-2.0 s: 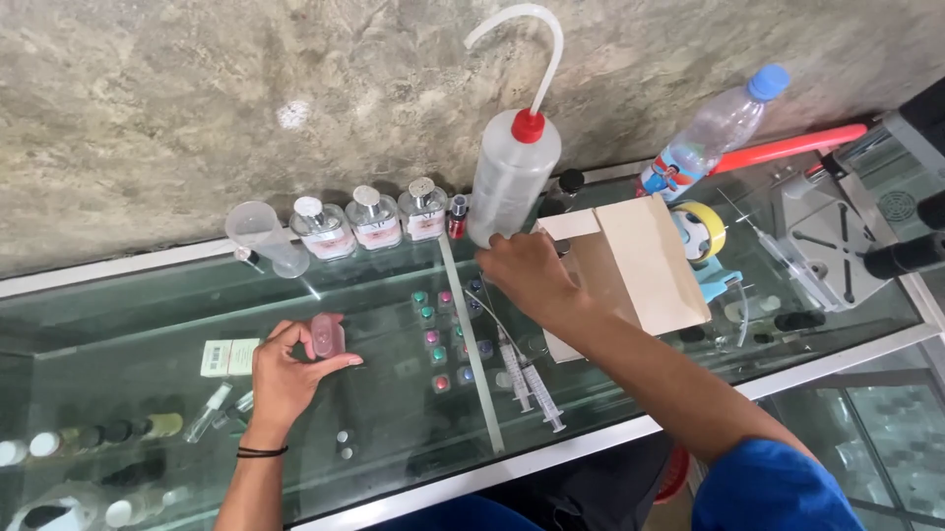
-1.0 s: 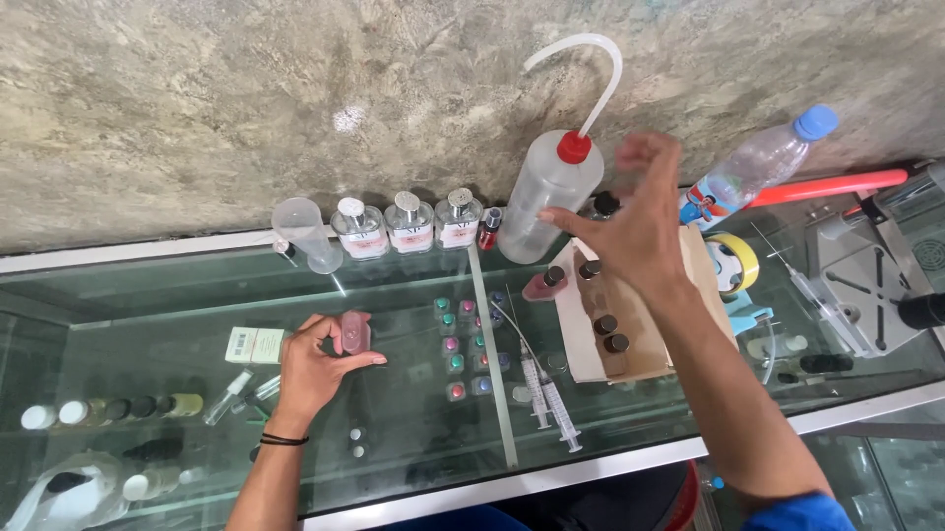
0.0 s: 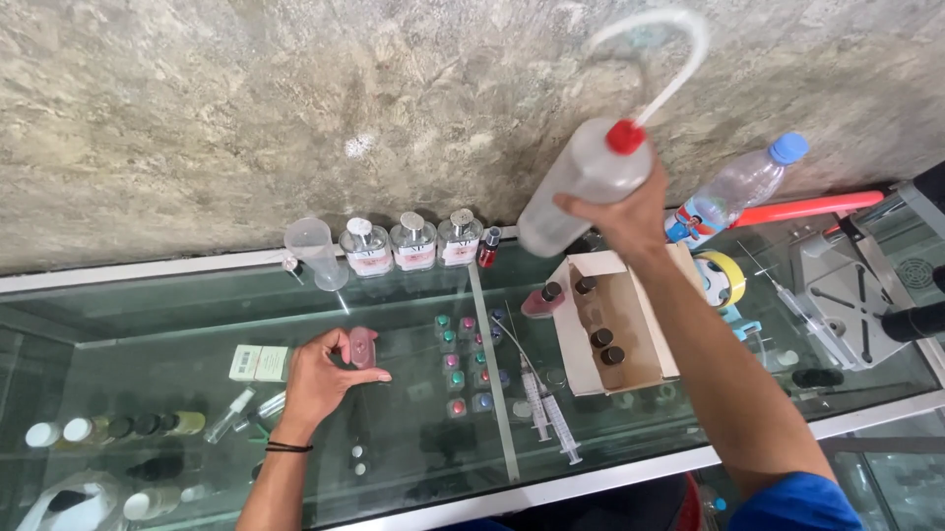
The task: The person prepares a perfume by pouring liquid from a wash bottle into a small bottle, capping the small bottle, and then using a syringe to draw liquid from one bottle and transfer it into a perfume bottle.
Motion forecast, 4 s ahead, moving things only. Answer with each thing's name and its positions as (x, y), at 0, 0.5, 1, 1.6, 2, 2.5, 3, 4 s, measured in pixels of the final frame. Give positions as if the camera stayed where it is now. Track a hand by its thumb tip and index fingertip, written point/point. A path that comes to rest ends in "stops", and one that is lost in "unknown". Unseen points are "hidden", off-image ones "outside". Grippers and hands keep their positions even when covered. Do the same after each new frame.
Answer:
translucent wash bottle with red cap: (585, 186) (589, 228) (480, 324) (467, 324) (485, 319) (487, 323) (473, 331) (456, 339)
small pink perfume bottle: (362, 348) (359, 344) (361, 341) (360, 341) (358, 339) (354, 337) (304, 320) (281, 319)
left hand: (396, 379)/(345, 365) (399, 373)/(348, 363) (395, 374)/(353, 357) (383, 372)/(343, 337) (381, 370)/(363, 322) (373, 364)/(357, 325) (341, 348)/(306, 297) (324, 351)/(274, 282)
right hand: (557, 204)/(610, 148) (566, 266)/(613, 177) (451, 373)/(487, 280) (428, 376)/(477, 290) (447, 369)/(488, 284) (445, 364)/(488, 283) (429, 380)/(465, 291) (421, 392)/(455, 301)

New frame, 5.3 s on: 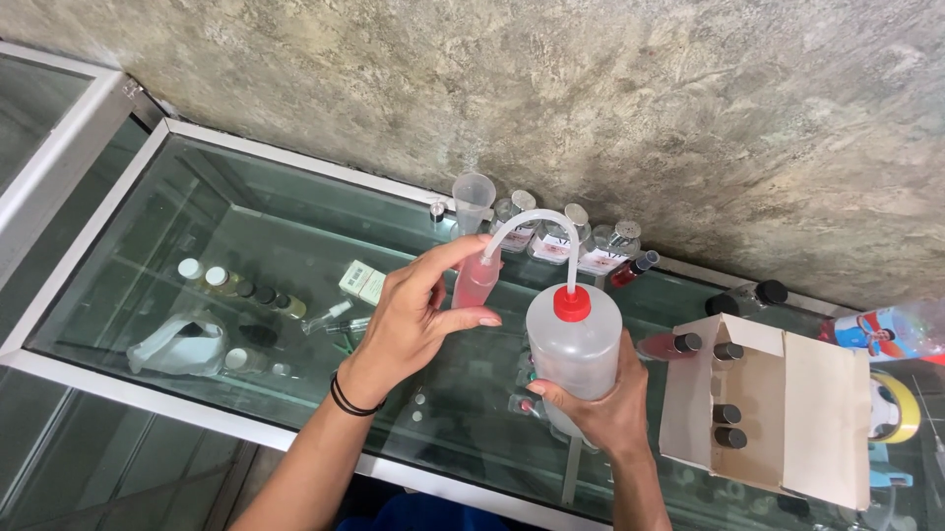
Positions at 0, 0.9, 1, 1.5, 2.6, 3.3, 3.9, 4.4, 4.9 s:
left hand: (497, 323)/(484, 248) (499, 324)/(487, 248) (500, 325)/(488, 247) (501, 323)/(490, 247) (503, 331)/(490, 251) (503, 328)/(493, 249) (507, 321)/(496, 243) stops

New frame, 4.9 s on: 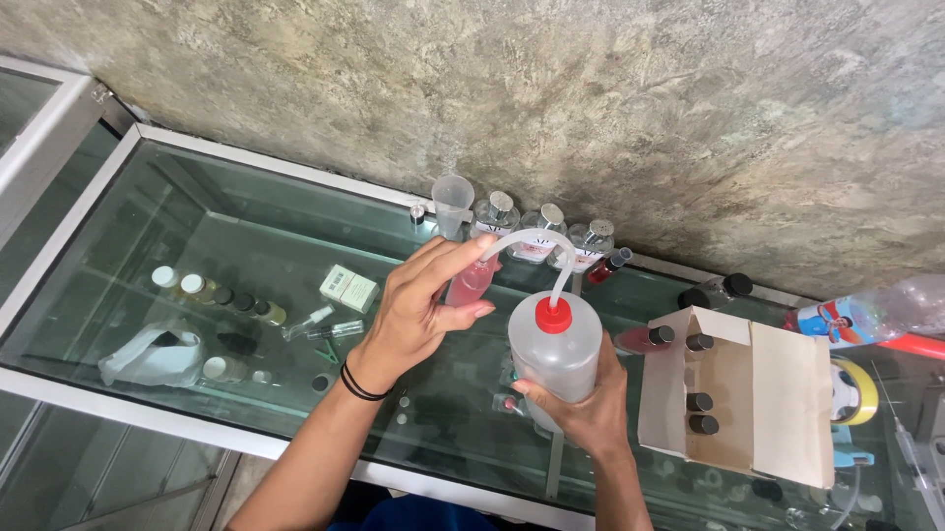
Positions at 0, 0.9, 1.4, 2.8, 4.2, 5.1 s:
translucent wash bottle with red cap: (554, 351) (553, 351) (553, 351) (586, 369) (730, 240) (708, 260)
small pink perfume bottle: (471, 282) (473, 283) (475, 280) (492, 291) (475, 336) (482, 331)
left hand: (495, 306)/(488, 240) (493, 309)/(494, 239) (496, 307)/(494, 240) (511, 329)/(483, 229) (484, 363)/(482, 314) (491, 358)/(489, 313)
right hand: (517, 386)/(570, 316) (512, 391)/(570, 315) (515, 388)/(569, 318) (538, 394)/(588, 348) (696, 248)/(767, 197) (680, 269)/(736, 218)

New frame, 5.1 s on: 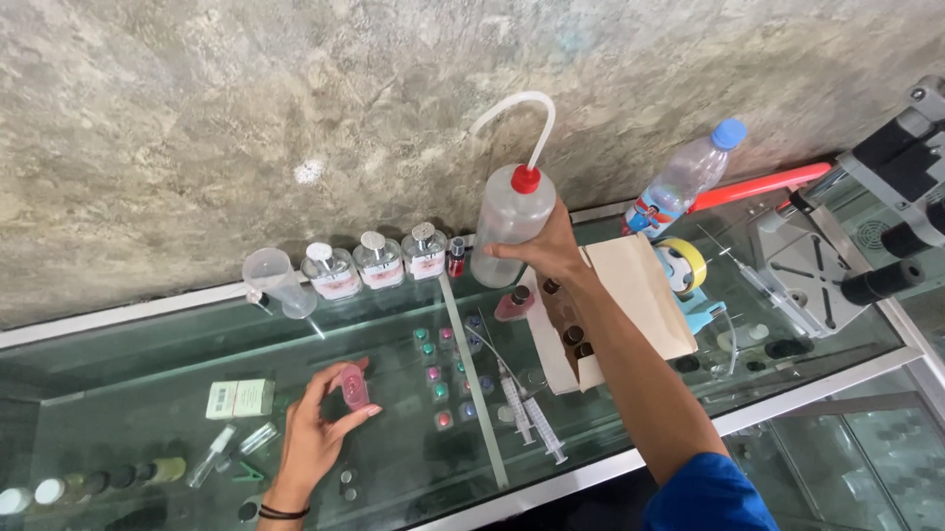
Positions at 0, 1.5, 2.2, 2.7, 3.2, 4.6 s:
small pink perfume bottle: (354, 388) (361, 388) (366, 387) (393, 325) stops
left hand: (374, 408)/(354, 367) (378, 416)/(359, 372) (370, 407)/(347, 388) (330, 382)/(331, 363) (324, 377)/(331, 389) (181, 444)/(169, 405)
right hand: (489, 245)/(516, 178) (400, 382)/(360, 355) (372, 397)/(351, 374) (393, 334)/(394, 310) (395, 333)/(396, 306) (204, 444)/(191, 411)

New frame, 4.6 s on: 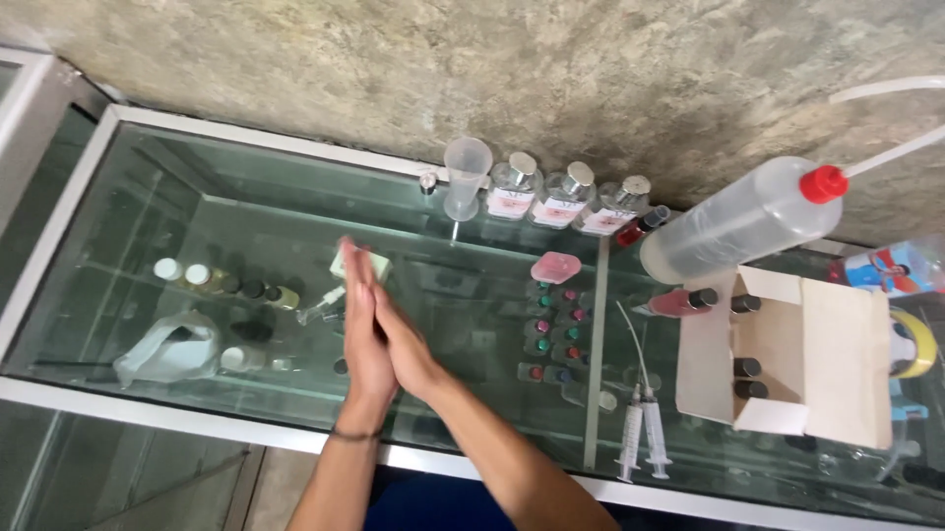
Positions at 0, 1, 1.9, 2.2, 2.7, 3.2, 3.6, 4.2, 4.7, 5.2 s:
silver spray pump cap with dip tube: (428, 184) (428, 184) (428, 184) (421, 204) (525, 317) (633, 311) (623, 314) (634, 298) (616, 293) (575, 265)
left hand: (346, 284)/(341, 244) (505, 372)/(535, 327) (429, 195)/(409, 163) (436, 211)/(427, 201) (538, 336)/(530, 317) (549, 291)/(542, 235) (550, 282)/(547, 258) (550, 286)/(547, 264) (553, 289)/(553, 265) (550, 289)/(555, 268)
right hand: (366, 295)/(355, 258) (515, 329)/(491, 283) (521, 379)/(508, 391) (528, 349)/(513, 342) (526, 336)/(530, 311) (634, 321)/(641, 313) (623, 323)/(632, 315) (634, 310)/(637, 295) (613, 293)/(613, 278) (559, 274)/(570, 242)

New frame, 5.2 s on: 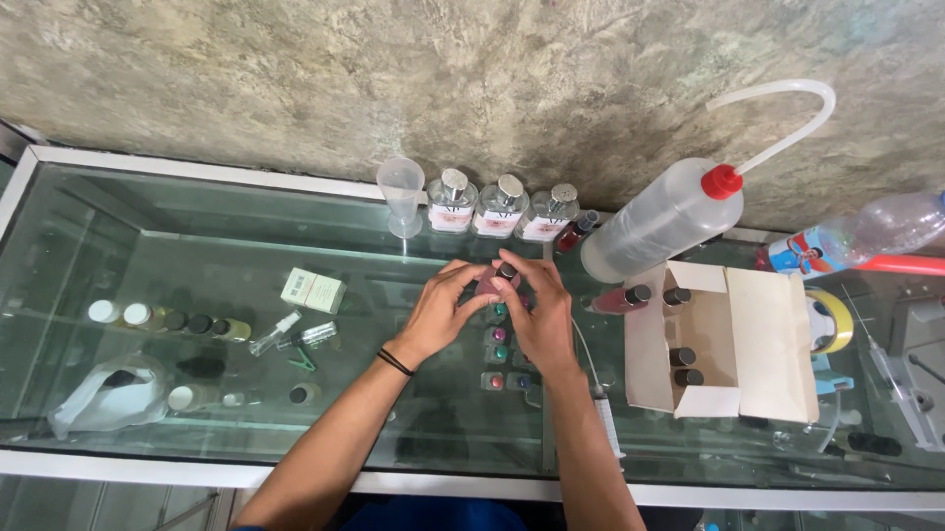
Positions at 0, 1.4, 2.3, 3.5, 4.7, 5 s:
left hand: (493, 298)/(496, 277) (489, 308)/(492, 286) (488, 311)/(491, 292) stops
right hand: (496, 283)/(503, 251) (502, 291)/(506, 275) (488, 297)/(527, 272) (492, 295)/(534, 263) (487, 299)/(527, 269) (480, 296)/(510, 292)

